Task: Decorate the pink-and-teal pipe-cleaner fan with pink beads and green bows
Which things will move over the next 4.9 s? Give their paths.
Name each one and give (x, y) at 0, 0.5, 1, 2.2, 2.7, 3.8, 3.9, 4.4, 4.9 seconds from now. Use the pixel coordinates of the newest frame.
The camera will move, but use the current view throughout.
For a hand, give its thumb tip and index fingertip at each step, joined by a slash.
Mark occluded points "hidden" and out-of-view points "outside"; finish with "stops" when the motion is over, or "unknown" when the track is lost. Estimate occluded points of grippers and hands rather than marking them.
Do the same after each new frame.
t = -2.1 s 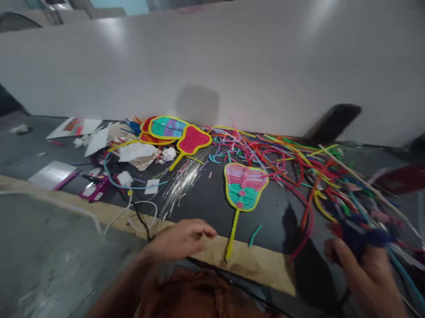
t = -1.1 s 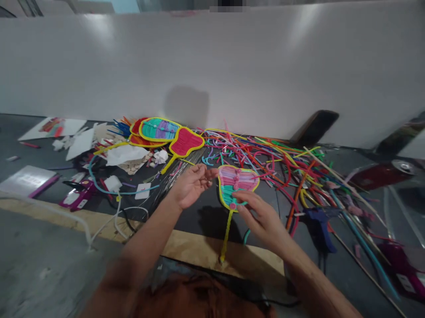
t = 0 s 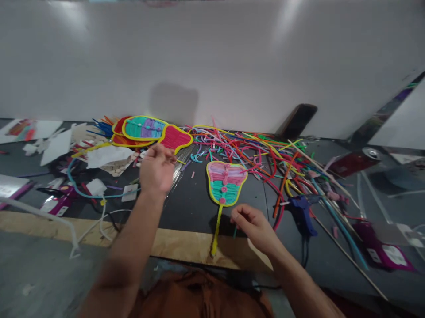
blue hot glue gun: (301, 213) (301, 213) (301, 213) hidden (261, 214) (255, 216) stops
left hand: (169, 144)/(166, 155) (206, 192)/(210, 192) (222, 217)/(223, 217) (206, 192)/(208, 193) (208, 194)/(211, 196) (211, 196)/(213, 198) (212, 196)/(214, 197) (213, 199)/(215, 201) (215, 200)/(218, 201)
right hand: (233, 212)/(235, 221) (238, 206)/(235, 212) (223, 213)/(224, 227) unknown

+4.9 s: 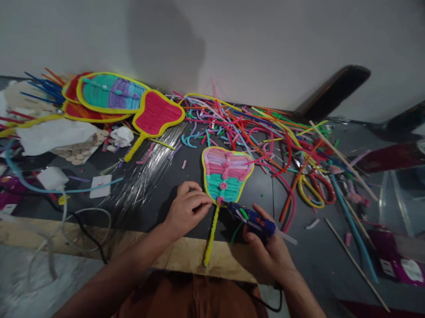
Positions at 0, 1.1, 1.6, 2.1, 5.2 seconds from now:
blue hot glue gun: (256, 222) (279, 221) (279, 222) (279, 222) (260, 206)
left hand: (208, 202)/(213, 204) (219, 198)/(223, 198) (211, 196)/(223, 196) (211, 196)/(221, 199) (224, 186)/(226, 184)
right hand: (248, 231)/(252, 206) (272, 228)/(271, 205) (272, 229)/(269, 204) (272, 229)/(269, 204) (251, 213)/(255, 191)

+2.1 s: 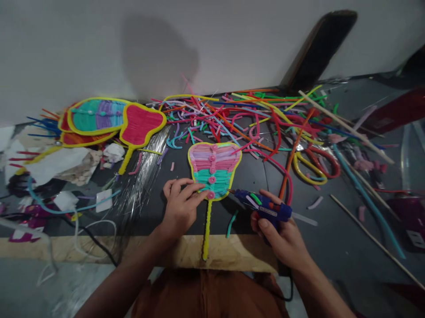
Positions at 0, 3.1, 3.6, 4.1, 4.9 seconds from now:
blue hot glue gun: (267, 208) (250, 195) (276, 204) (340, 214) (316, 213)
left hand: (199, 194)/(210, 195) (211, 181)/(214, 178) (212, 181)/(214, 177) (191, 195)/(198, 190) (197, 195)/(213, 187)
right hand: (260, 216)/(259, 191) (240, 203)/(243, 181) (267, 212)/(271, 189) (309, 216)/(336, 193) (229, 187)/(215, 177)

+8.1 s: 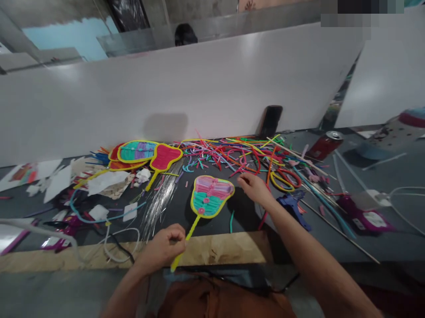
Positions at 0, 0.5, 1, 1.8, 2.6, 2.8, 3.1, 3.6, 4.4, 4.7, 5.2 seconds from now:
pink-and-teal pipe-cleaner fan: (209, 198) (209, 202) (211, 203) (200, 195) (198, 191) (202, 192) (205, 192) (186, 185) (136, 178) (146, 180) (161, 181)
short teal pipe-cleaner piece: (231, 221) (231, 221) (231, 221) (231, 221) (231, 221) (231, 221) (231, 221) (231, 221) (197, 181) (212, 167) (235, 143)
left hand: (186, 242)/(180, 251) (194, 241)/(192, 243) (192, 239)/(193, 242) (177, 230)/(176, 234) (178, 231)/(176, 239) (180, 232)/(179, 239) (188, 234)/(186, 236) (180, 225)/(179, 228) (142, 226)/(144, 227) (143, 231)/(146, 234) (157, 225)/(160, 227)
right hand: (237, 180)/(235, 184) (214, 180)/(219, 182) (214, 182)/(220, 182) (224, 182)/(223, 183) (236, 172)/(234, 169) (226, 177)/(223, 180) (230, 173)/(227, 180) unknown

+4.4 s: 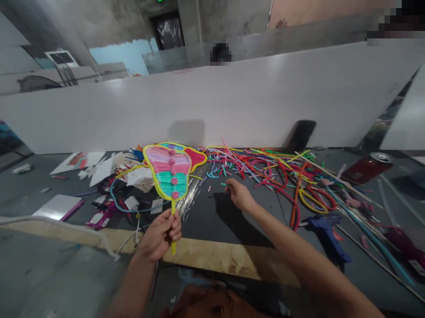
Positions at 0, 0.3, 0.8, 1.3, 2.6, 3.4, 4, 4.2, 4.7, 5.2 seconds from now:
pink-and-teal pipe-cleaner fan: (171, 173) (177, 177) (189, 179) (206, 174) (250, 177) (248, 176) (253, 171) (260, 168) (256, 168) (242, 189)
short teal pipe-cleaner piece: (224, 185) (240, 173) (267, 152) hidden hidden hidden hidden hidden hidden hidden
left hand: (177, 217)/(177, 219) (176, 222)/(177, 225) (188, 219)/(188, 222) (209, 213)/(207, 216) (235, 230)/(235, 231) (234, 226)/(236, 232) (235, 222)/(239, 228) (238, 227)/(236, 233) (232, 226)/(230, 236) (210, 189)/(209, 180)
right hand: (231, 187)/(224, 184) (203, 176)/(202, 169) (257, 150)/(257, 156) (295, 159)/(308, 160) (257, 188)/(256, 187) (256, 187)/(254, 186) (260, 182)/(260, 181) (266, 179)/(267, 181) (263, 180)/(263, 181) (253, 201)/(249, 198)

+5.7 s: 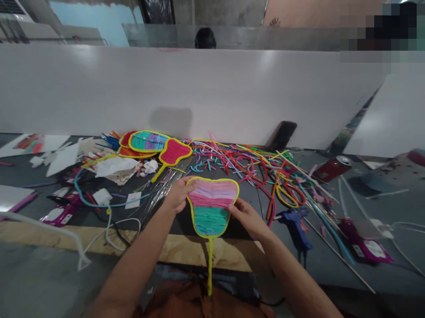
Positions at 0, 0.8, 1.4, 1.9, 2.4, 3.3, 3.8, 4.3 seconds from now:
pink-and-teal pipe-cleaner fan: (211, 208) (217, 211) (218, 211) (216, 212) (210, 200) (222, 178) stops
left hand: (202, 182)/(201, 181) (200, 232)/(200, 232) (212, 254)/(210, 259) (212, 245)/(215, 255) (210, 231)/(207, 236) (221, 200)/(218, 191) (218, 199)/(217, 193) (213, 195)/(213, 197)
right hand: (228, 205)/(223, 201) (247, 208)/(244, 204) (231, 246)/(229, 240) (219, 232)/(218, 242) (228, 228)/(229, 240) (228, 196)/(225, 191) stops

